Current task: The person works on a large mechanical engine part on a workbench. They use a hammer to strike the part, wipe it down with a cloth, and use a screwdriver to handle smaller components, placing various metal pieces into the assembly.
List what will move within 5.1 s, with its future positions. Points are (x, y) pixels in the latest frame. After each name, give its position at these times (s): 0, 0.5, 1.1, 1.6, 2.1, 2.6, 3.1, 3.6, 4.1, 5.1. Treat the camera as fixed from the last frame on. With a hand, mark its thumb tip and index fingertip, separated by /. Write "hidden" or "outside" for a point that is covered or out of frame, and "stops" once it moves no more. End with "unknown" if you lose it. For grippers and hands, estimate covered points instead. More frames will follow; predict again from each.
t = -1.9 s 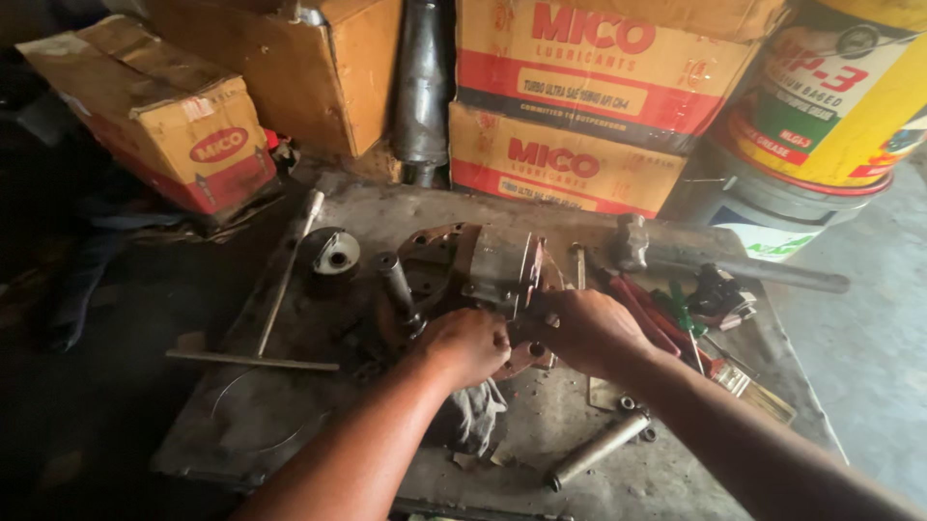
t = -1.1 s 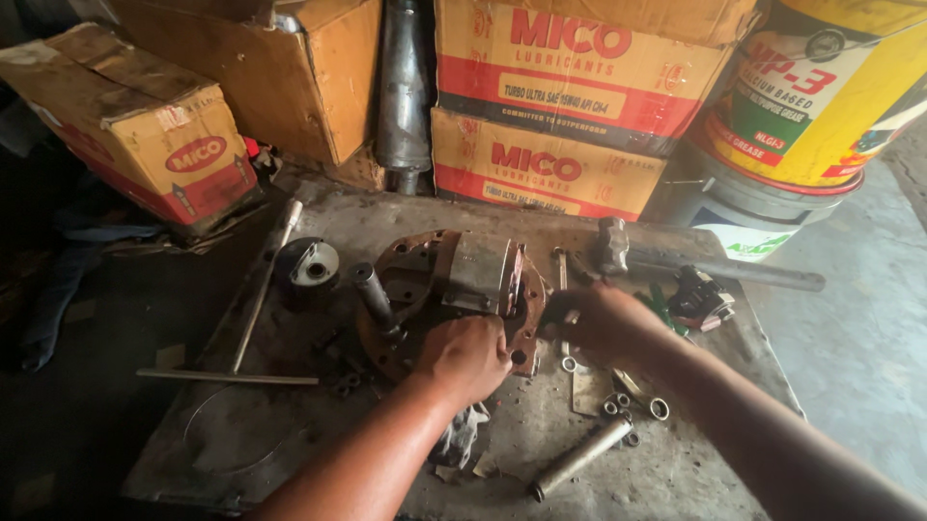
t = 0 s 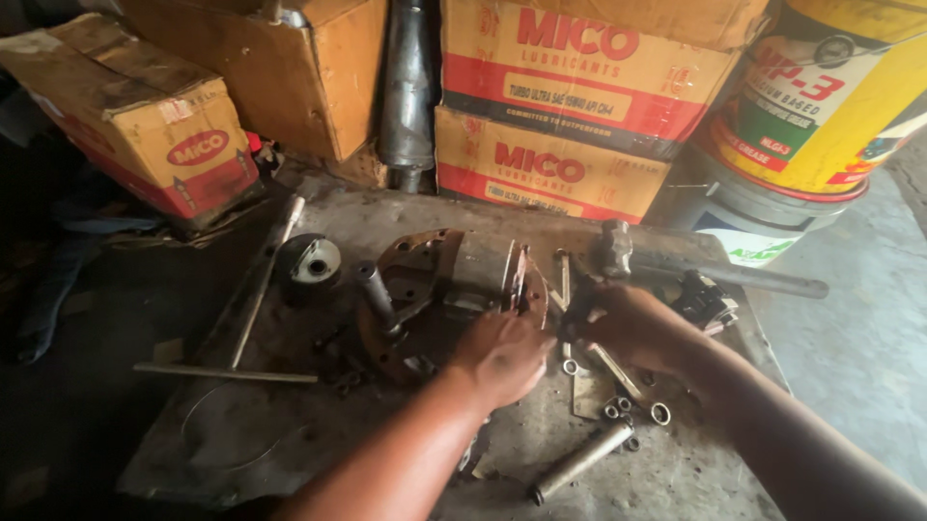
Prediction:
flat dark metal scraper blade: (577, 311) (542, 329) (535, 315) (531, 340) (576, 284) (578, 279) (548, 303) (555, 303) stops
left hand: (541, 349)/(538, 348) (514, 357)/(512, 344) (528, 358)/(509, 346) (529, 350)/(514, 341) (521, 342)/(528, 337) (510, 351)/(515, 343) (491, 340)/(500, 330) (516, 345)/(524, 326) (511, 350)/(523, 316) (511, 351)/(522, 329)
right hand: (572, 329)/(564, 329) (539, 336)/(536, 330) (546, 332)/(542, 321) (546, 353)/(538, 347) (579, 299)/(575, 287) (585, 293)/(588, 294) (553, 317)/(546, 297) (556, 317)/(547, 315) (557, 316)/(553, 315) (560, 323)/(548, 319)

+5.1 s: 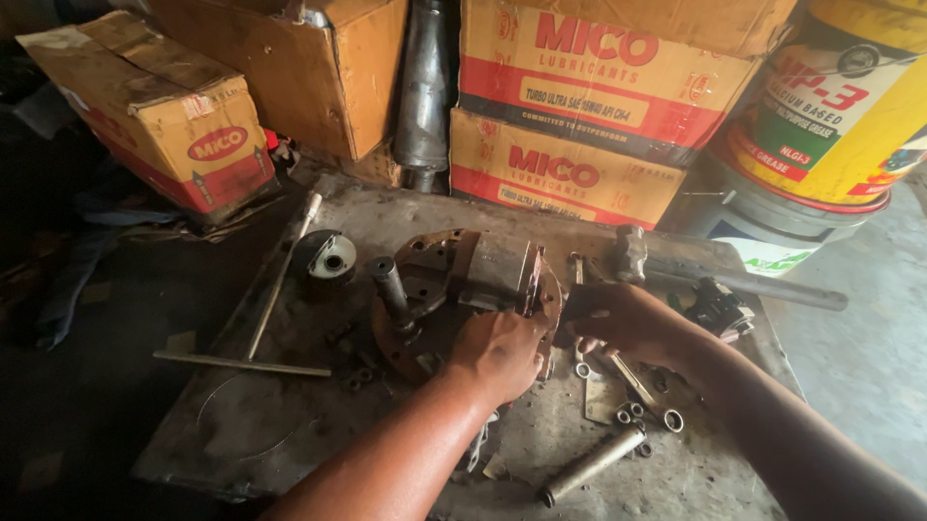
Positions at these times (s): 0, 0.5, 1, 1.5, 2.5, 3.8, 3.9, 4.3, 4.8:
flat dark metal scraper blade: (572, 313) (570, 311) (574, 293) (555, 307) (560, 295) (558, 320) (552, 322) (557, 331) (559, 323)
left hand: (525, 353)/(536, 331) (539, 347)/(538, 335) (541, 347)/(532, 336) (552, 339)/(525, 331) (541, 345)/(528, 342) (518, 363)/(500, 357) (521, 363)/(510, 351) (527, 379)/(528, 346) (520, 379)/(520, 345)
right hand: (575, 327)/(562, 322) (577, 321)/(564, 319) (590, 308)/(557, 296) (561, 323)/(557, 319) (560, 299)/(549, 293) (561, 334)/(542, 319) (559, 332)/(544, 328) (554, 341)/(551, 332) (563, 332)/(558, 326)

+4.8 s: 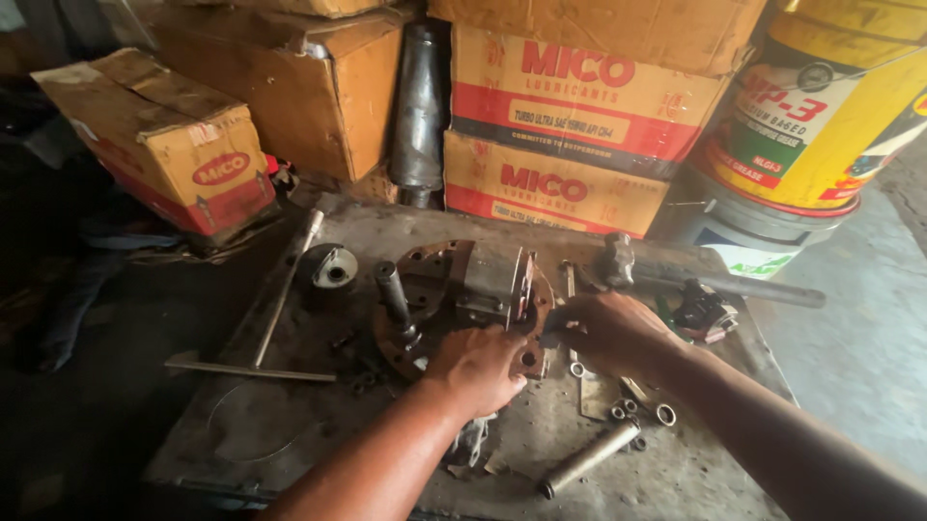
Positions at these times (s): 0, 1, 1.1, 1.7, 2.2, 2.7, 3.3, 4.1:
grey cloth rag: (471, 441) (471, 441) (471, 441) (471, 441) (471, 441) (471, 441) (471, 441) (468, 418)
flat dark metal scraper blade: (552, 327) (530, 335) (534, 330) (538, 331) (554, 331) (550, 339) (554, 345) (616, 392)
left hand: (517, 382)/(516, 350) (526, 365)/(518, 354) (525, 371)/(513, 355) (526, 374)/(510, 357) (527, 372)/(509, 352) (526, 371)/(508, 350) (529, 370)/(506, 352) (461, 398)/(449, 373)
right hand: (556, 335)/(551, 330) (537, 335)/(531, 330) (543, 328)/(538, 327) (550, 330)/(542, 327) (554, 339)/(547, 343) (558, 346)/(547, 343) (552, 354)/(546, 353) (598, 327)/(575, 320)

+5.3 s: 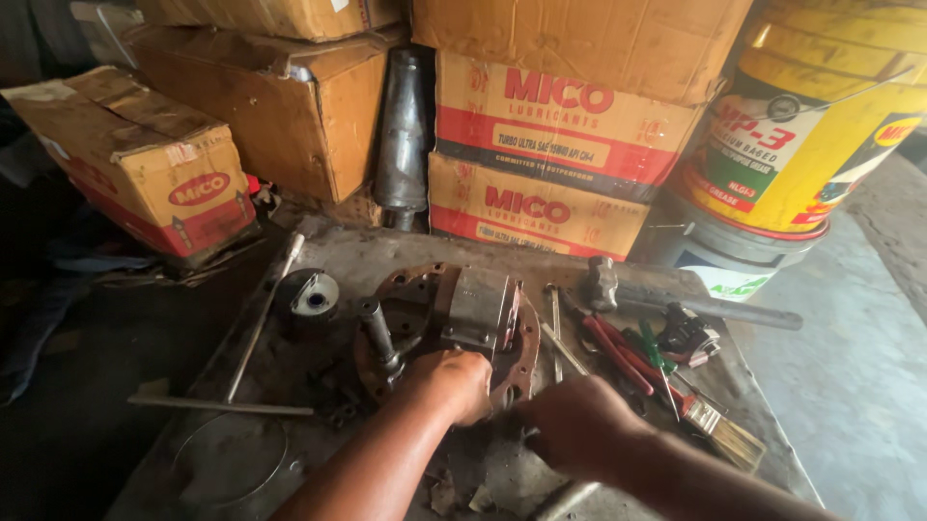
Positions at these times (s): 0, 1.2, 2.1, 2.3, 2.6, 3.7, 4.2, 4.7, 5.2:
grey cloth rag: (507, 424) (492, 384) (538, 365) (540, 364) (542, 346) (569, 351) (537, 385) (514, 409) (497, 438)
left hand: (471, 402)/(475, 393) (456, 417)/(453, 404) (439, 417)/(452, 404) (442, 419)/(451, 406) (515, 407)/(514, 367) (546, 343)/(529, 343) (546, 282)/(543, 305) (548, 265)/(548, 273) (547, 267)/(542, 268)
right hand: (531, 443)/(501, 428) (524, 408)/(490, 384) (531, 356)/(526, 338) (538, 355)/(529, 341) (536, 347)/(532, 331) (568, 355)/(567, 341) (548, 370)/(534, 352) (516, 385)/(502, 375) (492, 406)/(476, 383)

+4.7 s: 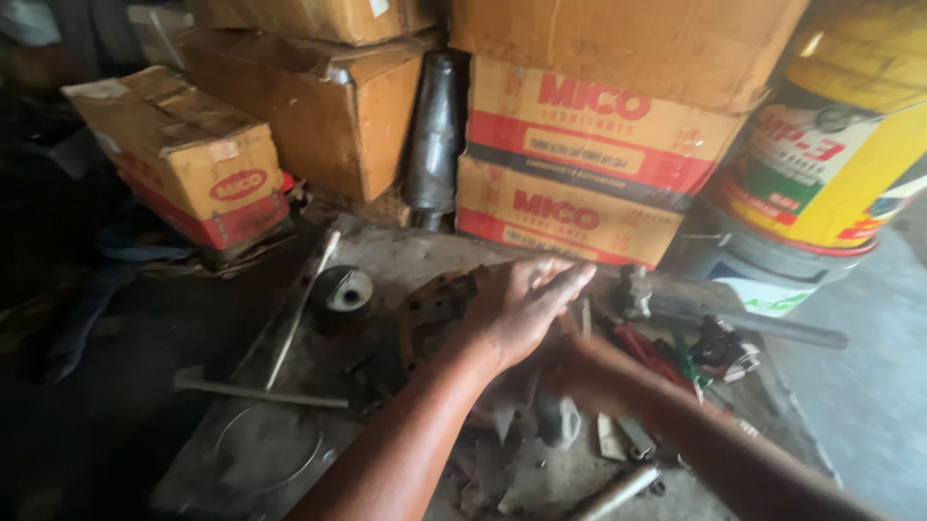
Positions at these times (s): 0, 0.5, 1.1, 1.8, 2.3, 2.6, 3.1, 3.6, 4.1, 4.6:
grey cloth rag: (542, 412) (523, 441) (545, 427) (559, 415) (514, 416) (542, 408) (531, 412) (508, 409) (521, 395) (526, 390)
left hand: (588, 269)/(585, 278) (588, 271)/(579, 272) (592, 288)/(580, 283) (599, 304)/(587, 299) (598, 311)/(583, 303) (598, 311)/(580, 300) (586, 301)/(571, 288) (587, 305)/(569, 292) (592, 313)/(579, 296) (581, 313)/(565, 297)
right hand: (544, 388)/(530, 378) (519, 409)/(503, 384) (531, 384)/(519, 364) (547, 391)/(523, 384) (490, 400)/(479, 381) (558, 370)/(552, 349) (552, 359)/(540, 341) (505, 391)/(493, 366) (521, 405)/(550, 364) (564, 379)/(574, 376)

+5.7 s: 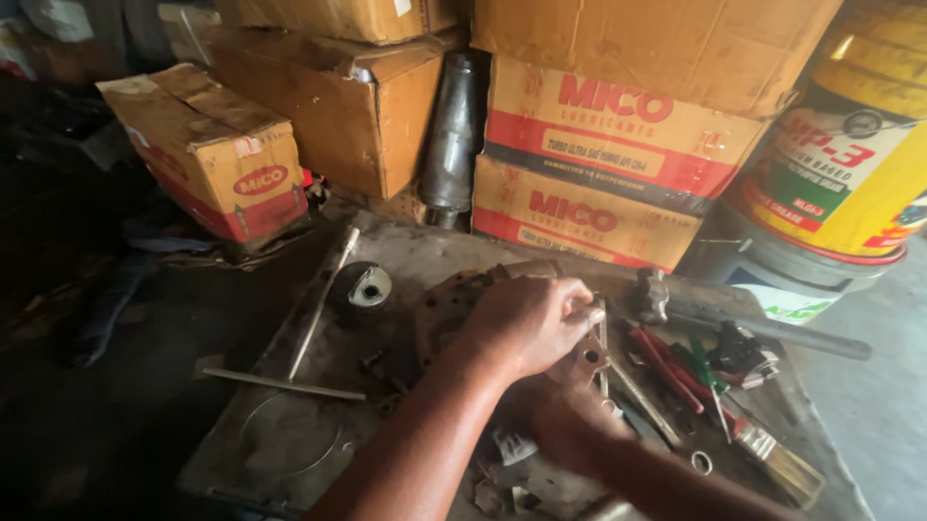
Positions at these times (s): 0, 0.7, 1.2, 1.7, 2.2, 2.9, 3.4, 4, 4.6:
grey cloth rag: (514, 427) (542, 386) (617, 318) (517, 380) (481, 363) (476, 371) (473, 376) (491, 362) (504, 388)
left hand: (598, 316)/(584, 301) (601, 319)/(585, 303) (598, 329)/(581, 314) (567, 291)/(548, 290) (503, 242)/(517, 272) (560, 305)/(529, 298) (562, 297)/(531, 293) (543, 287)/(524, 289) (526, 255)/(505, 291)
right hand: (534, 395)/(517, 357) (581, 380)/(580, 374) (641, 322)/(628, 319) (543, 421)/(515, 398) (499, 346)/(501, 348) (473, 356)/(482, 338) (472, 351)/(492, 326) (497, 370)/(499, 360) (552, 385)/(552, 378)

